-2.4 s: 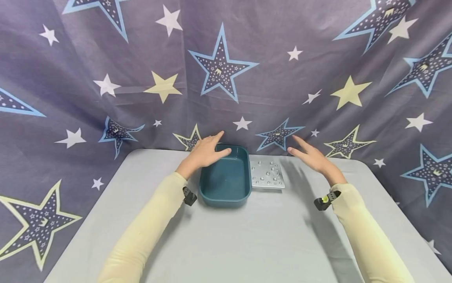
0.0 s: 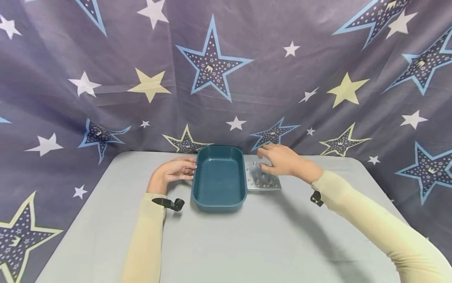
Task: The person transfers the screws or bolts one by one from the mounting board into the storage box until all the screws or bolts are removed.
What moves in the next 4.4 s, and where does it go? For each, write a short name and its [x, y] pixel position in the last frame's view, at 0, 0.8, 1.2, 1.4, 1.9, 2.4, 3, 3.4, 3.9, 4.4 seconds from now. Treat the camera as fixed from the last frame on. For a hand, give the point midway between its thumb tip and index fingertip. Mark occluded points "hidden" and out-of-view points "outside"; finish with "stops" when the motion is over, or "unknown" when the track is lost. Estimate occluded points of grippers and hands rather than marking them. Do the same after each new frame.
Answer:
right hand: [254, 161] [253, 179] [249, 183] stops

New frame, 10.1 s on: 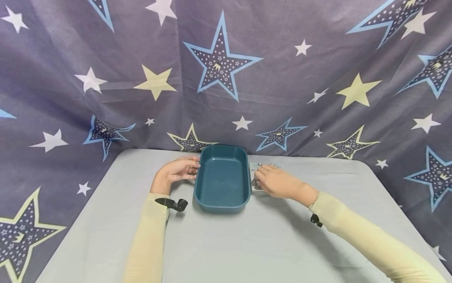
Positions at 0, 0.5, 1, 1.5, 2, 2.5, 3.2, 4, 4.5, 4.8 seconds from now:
small silver bolt: [255, 182] [258, 178] [259, 169] [260, 156] [251, 144] [241, 135] [220, 144] [211, 156] [209, 162] [209, 164]
right hand: [251, 180] [253, 177] [256, 165] [257, 153] [248, 140] [238, 132] [216, 140] [206, 152] [206, 158] [206, 159]

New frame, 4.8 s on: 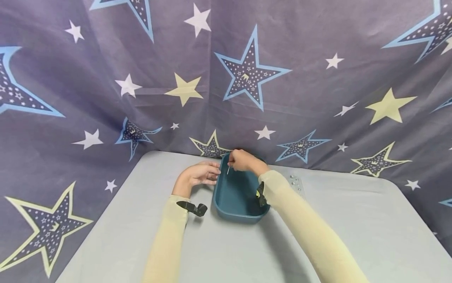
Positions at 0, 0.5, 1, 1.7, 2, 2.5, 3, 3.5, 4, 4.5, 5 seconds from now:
small silver bolt: [229, 170] [229, 175] [227, 177] [230, 180] stops
right hand: [226, 165] [226, 171] [222, 173] [224, 171] [231, 164] [262, 168] [277, 185] [284, 190] [283, 193] stops

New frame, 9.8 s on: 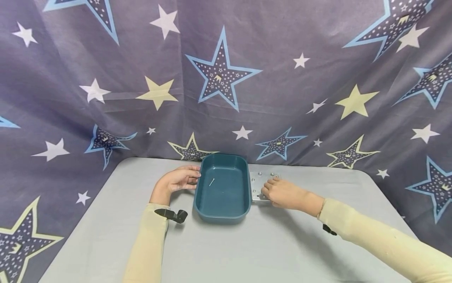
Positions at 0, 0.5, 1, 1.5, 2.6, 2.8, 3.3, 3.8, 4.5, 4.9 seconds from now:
small silver bolt: hidden hidden hidden hidden hidden hidden hidden [268, 189] [255, 175] [244, 166]
right hand: [264, 194] [262, 191] [264, 194] [263, 193] [263, 192] [263, 192] [264, 190] [263, 187] [251, 170] [240, 162]

